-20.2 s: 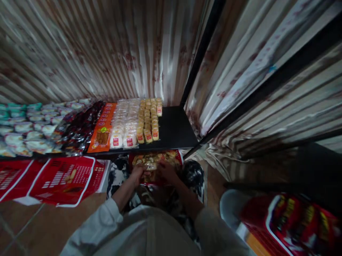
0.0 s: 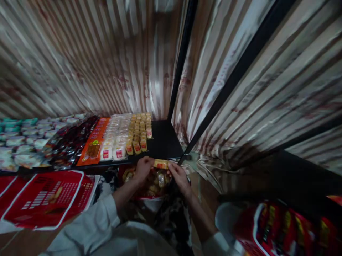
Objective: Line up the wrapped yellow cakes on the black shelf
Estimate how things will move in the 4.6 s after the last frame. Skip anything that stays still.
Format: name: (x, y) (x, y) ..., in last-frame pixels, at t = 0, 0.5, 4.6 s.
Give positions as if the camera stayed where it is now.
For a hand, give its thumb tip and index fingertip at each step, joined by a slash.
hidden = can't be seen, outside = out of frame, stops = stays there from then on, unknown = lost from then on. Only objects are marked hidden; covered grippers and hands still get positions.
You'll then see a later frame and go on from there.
wrapped yellow cake: (161, 164) (164, 158) (148, 138)
left hand: (154, 160)/(153, 164) (160, 160)/(155, 160) (153, 176)/(154, 177)
right hand: (167, 164)/(165, 165) (170, 153)/(168, 162) (158, 166)/(162, 165)

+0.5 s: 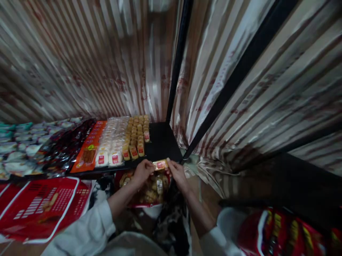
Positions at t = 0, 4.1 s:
wrapped yellow cake: (160, 165) (145, 142)
left hand: (157, 166)/(151, 166) (150, 183)/(152, 183)
right hand: (167, 159)/(166, 168) (155, 173)/(159, 171)

